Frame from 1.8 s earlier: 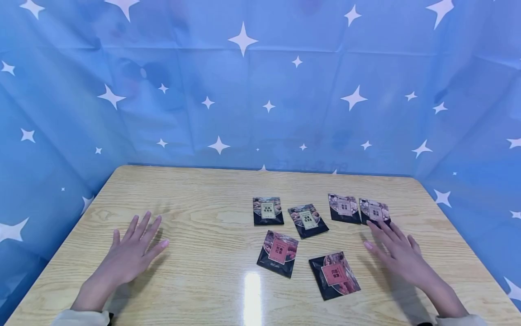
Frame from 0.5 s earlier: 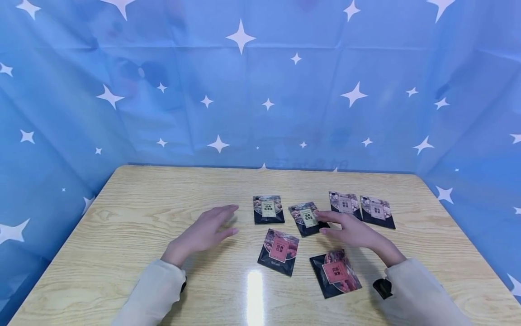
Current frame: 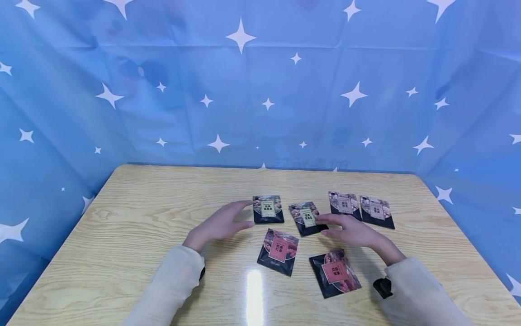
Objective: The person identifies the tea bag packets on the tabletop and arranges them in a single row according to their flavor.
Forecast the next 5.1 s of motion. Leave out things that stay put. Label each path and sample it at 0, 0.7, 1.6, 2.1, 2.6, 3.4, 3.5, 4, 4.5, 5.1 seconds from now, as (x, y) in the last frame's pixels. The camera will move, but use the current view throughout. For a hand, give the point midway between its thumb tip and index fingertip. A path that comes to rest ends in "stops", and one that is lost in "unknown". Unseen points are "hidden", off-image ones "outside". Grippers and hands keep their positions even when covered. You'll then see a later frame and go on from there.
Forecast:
green-label tea packet: (269, 209) (268, 209) (258, 210) (234, 215) (205, 221) (170, 230) (163, 231) (150, 234) stops
left hand: (260, 212) (278, 209) (271, 212) (244, 214) (214, 220) (178, 229) (172, 231) (157, 235) (152, 232) (151, 235)

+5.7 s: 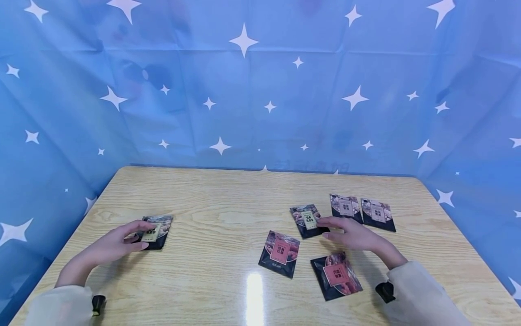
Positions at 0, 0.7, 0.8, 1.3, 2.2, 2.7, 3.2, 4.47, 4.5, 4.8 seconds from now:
green-label tea packet: (309, 221) (308, 221) (307, 220) (292, 217) (245, 221) (220, 230) (220, 230) (193, 237) stops
right hand: (326, 227) (318, 220) (314, 220) (296, 217) (247, 221) (221, 230) (227, 233) (206, 242) (206, 241) (227, 229)

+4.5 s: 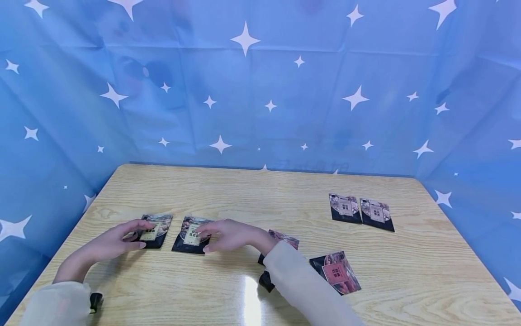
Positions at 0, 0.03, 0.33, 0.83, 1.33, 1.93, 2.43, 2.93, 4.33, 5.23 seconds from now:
red-label tea packet: (278, 253) (278, 253) (278, 253) (278, 253) (279, 253) (278, 253) (267, 247) (249, 240) (233, 242) (233, 242)
right hand: (205, 240) (206, 239) (227, 228) (265, 225) (285, 242) (281, 253) (271, 247) (254, 241) (236, 243) (287, 234)

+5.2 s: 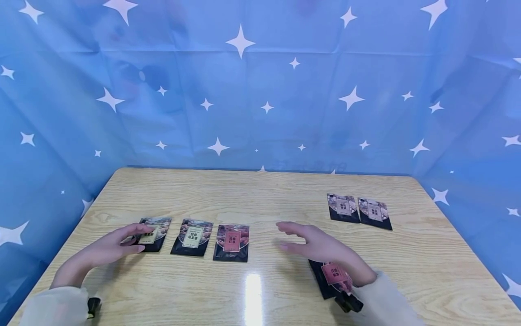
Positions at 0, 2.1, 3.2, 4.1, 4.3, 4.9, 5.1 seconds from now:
red-label tea packet: (334, 274) (331, 269) (284, 245) (273, 244) stops
right hand: (286, 234) (339, 273) (288, 255) (278, 249) (284, 242) (332, 207) (339, 205)

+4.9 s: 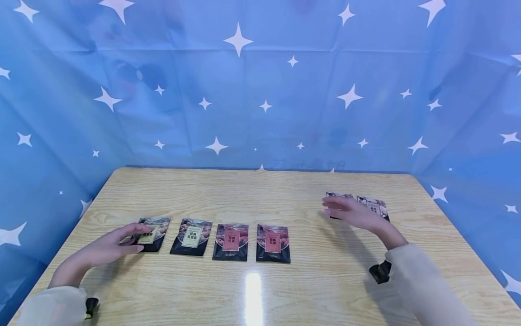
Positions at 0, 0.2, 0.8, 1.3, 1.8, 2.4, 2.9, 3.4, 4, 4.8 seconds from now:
pale pink tea packet: (342, 206) (342, 206) (344, 206) (342, 208) (335, 216) (322, 231) (315, 238) (313, 245) stops
right hand: (331, 205) (338, 204) (349, 202) (349, 206) (341, 214) (330, 229) (323, 239) (320, 246) (320, 247) (333, 232)

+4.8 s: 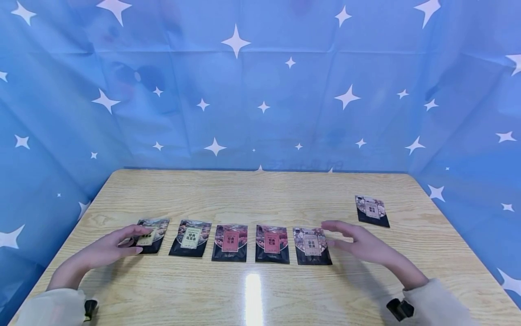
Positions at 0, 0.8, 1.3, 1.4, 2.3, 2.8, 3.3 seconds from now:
pale pink tea packet: (372, 211) (372, 211) (372, 211) (372, 211) (367, 218) (353, 235) hidden
right hand: (332, 232) (378, 205) (379, 204) (379, 205) (373, 215) (360, 231) unknown

